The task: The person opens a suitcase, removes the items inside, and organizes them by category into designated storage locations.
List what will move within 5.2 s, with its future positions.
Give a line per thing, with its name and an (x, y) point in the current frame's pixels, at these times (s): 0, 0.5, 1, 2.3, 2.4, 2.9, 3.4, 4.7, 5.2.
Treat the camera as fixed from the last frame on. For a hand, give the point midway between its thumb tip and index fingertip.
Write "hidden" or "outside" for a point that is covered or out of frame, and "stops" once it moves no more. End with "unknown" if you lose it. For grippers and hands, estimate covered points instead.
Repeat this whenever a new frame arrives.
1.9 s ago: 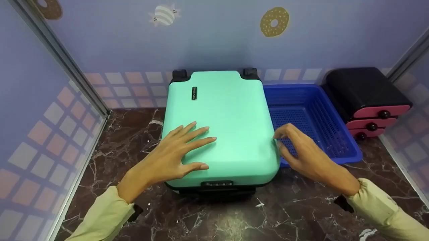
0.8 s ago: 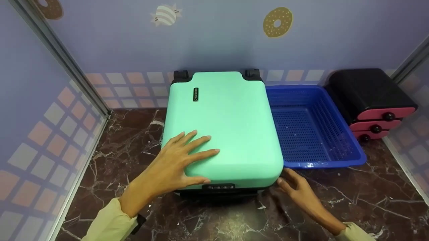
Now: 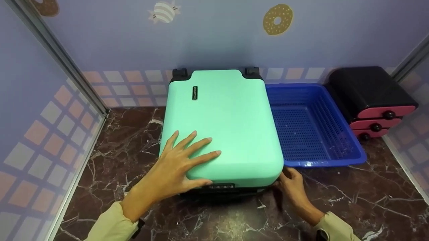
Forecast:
left hand: (214, 165) (214, 165) (214, 164) (233, 208) (240, 210) (247, 195) (254, 193) (156, 191) (154, 175)
right hand: (272, 165) (274, 164) (275, 168) (259, 190) (263, 180) (254, 167) stops

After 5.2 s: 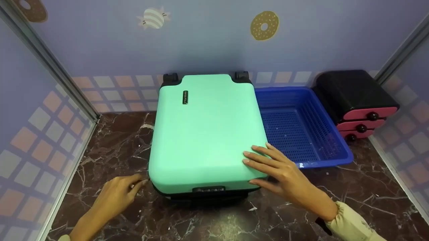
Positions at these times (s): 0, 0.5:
left hand: (145, 180) (150, 117)
right hand: (245, 169) (259, 165)

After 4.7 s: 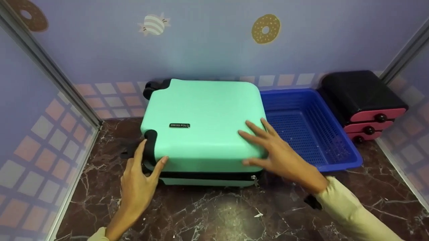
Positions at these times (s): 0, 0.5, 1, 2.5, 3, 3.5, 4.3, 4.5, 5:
left hand: (154, 145) (176, 176) (238, 185) (253, 188) (250, 178) (213, 183) (150, 186) (150, 186) (145, 181)
right hand: (240, 140) (244, 147) (244, 147) (244, 147) (239, 148) (241, 151) stops

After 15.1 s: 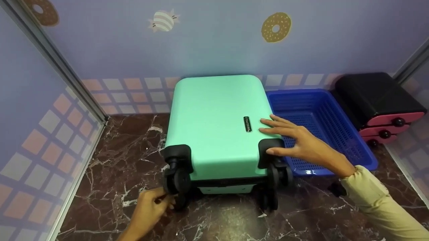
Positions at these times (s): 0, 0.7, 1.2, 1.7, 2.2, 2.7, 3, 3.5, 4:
left hand: (174, 193) (166, 183) (165, 188) (161, 184) (156, 184) (204, 160) (254, 169) (275, 165) (271, 155)
right hand: (262, 138) (269, 130) (271, 133) (268, 135) (268, 134) (278, 134) (274, 152) (275, 157) (272, 158)

